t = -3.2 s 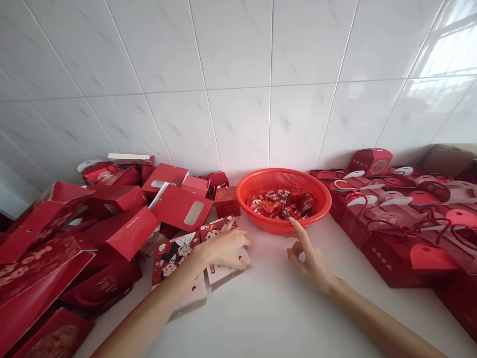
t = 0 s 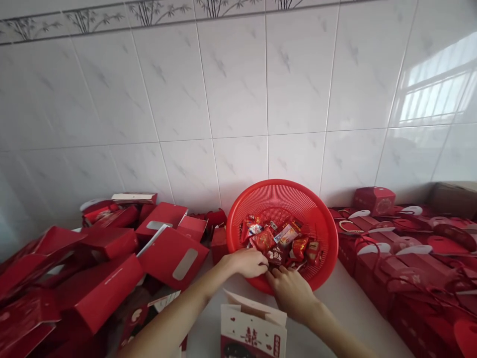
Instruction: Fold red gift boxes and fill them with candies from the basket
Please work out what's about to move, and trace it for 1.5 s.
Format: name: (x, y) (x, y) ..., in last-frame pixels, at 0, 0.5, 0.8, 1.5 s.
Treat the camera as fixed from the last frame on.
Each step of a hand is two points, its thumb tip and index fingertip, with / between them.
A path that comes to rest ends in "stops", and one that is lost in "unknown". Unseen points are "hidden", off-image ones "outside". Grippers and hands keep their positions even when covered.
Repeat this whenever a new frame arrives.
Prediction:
red plastic basket of candies: (282, 235) (283, 218) (282, 214) (284, 214)
left hand: (263, 268)/(262, 277) (273, 252)/(273, 254) (274, 244)/(274, 247) (260, 238)/(265, 240)
right hand: (277, 286)/(267, 278) (271, 277)/(275, 262) (268, 261)/(275, 252) (273, 254)/(274, 261)

